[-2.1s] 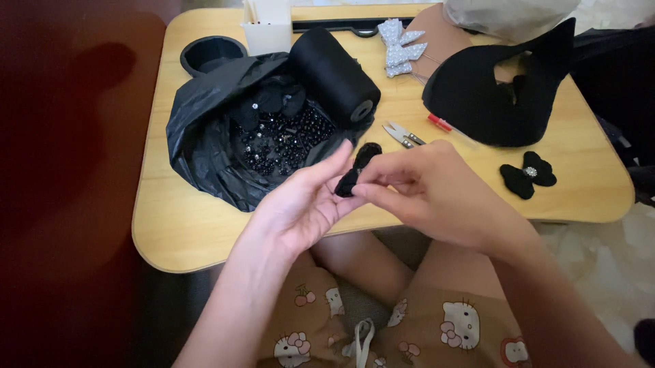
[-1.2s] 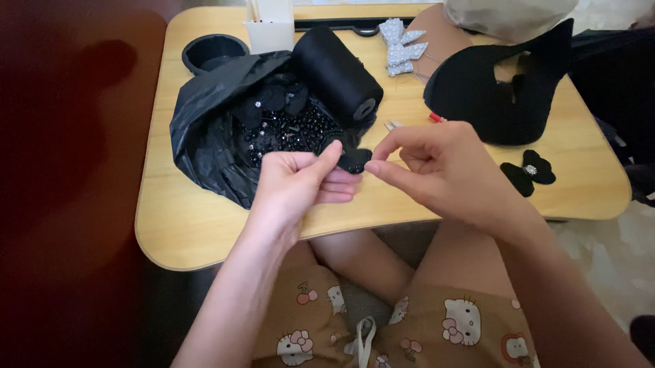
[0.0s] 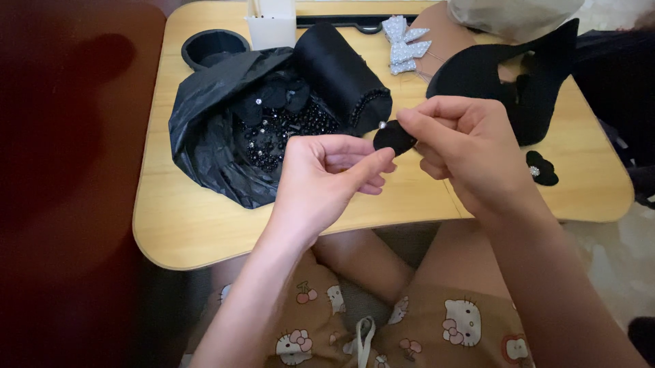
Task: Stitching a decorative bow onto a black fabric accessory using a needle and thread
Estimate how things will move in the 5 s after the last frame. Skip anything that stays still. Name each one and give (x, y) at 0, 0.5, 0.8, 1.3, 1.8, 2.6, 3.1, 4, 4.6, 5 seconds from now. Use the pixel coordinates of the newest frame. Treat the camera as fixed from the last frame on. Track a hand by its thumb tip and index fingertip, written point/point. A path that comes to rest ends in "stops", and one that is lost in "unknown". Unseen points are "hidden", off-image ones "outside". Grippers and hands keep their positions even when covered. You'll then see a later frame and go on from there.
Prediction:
black beaded fabric bow: (381, 125) (388, 119) (392, 118) (389, 121) (306, 138) (218, 138) (265, 129) (310, 132) (296, 120) (294, 116)
sewing needle with black thread: hidden hidden hidden hidden hidden hidden hidden (357, 114) (359, 114) (327, 143)
left hand: (384, 158)/(384, 158) (394, 154)/(395, 162) (392, 152)/(397, 153) (389, 154)/(392, 155) (309, 161)/(308, 165) (226, 161)/(230, 171) (273, 153)/(278, 157) (314, 154)/(320, 152) (305, 150)/(311, 145) (306, 147)/(309, 148)
right hand: (410, 117)/(403, 128) (419, 113)/(410, 124) (421, 111)/(412, 123) (418, 114)/(413, 128) (414, 135)/(410, 144) (528, 84)/(526, 98) (390, 145)/(388, 148) (354, 139)/(340, 139) (359, 135)/(354, 142) (336, 164)/(324, 173)

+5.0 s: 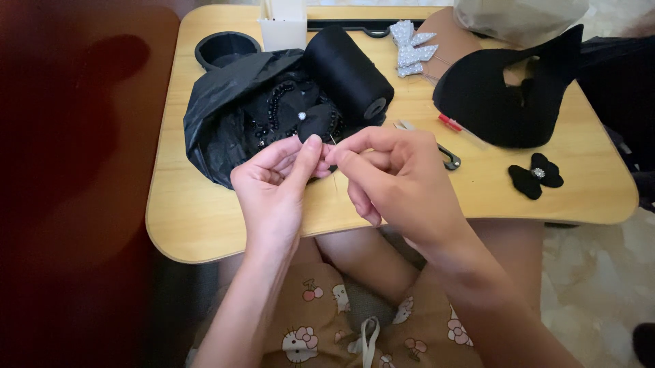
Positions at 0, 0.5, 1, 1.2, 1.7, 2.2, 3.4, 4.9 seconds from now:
black beaded fabric bow: (302, 117) (306, 120) (311, 117) (312, 118) (312, 118) (311, 119) (322, 125) (257, 111)
left hand: (312, 146)/(315, 147) (317, 147)/(319, 150) (322, 146)/(322, 146) (323, 145)/(324, 147) (320, 146)/(320, 147) (321, 146)/(319, 147) (327, 153)/(327, 156) (262, 131)/(276, 129)
right hand: (341, 162)/(330, 171) (340, 158)/(329, 172) (344, 155)/(334, 168) (343, 154)/(333, 168) (342, 156)/(332, 169) (339, 156)/(330, 169) (341, 164)/(334, 166) (478, 98)/(470, 106)

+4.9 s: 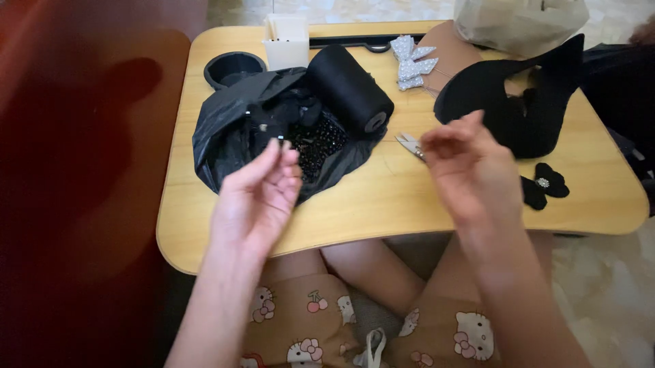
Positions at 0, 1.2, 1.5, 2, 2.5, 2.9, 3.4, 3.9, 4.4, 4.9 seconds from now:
black beaded fabric bow: (265, 128) (259, 170) (268, 176) (285, 186) (316, 165) (341, 155) stops
left hand: (269, 146)/(283, 144) (256, 174)/(262, 153) (279, 176)/(284, 169) (301, 175)/(316, 184) (323, 158)/(334, 164) (354, 158)/(365, 162) (357, 156)/(366, 166) (353, 149)/(361, 165) stops
right hand: (478, 109)/(470, 117) (457, 116)/(450, 125) (473, 111)/(466, 119) (484, 106)/(477, 114) (439, 123)/(429, 125) (378, 162)/(374, 153) (375, 163)/(375, 155) (376, 168)/(374, 161) stops

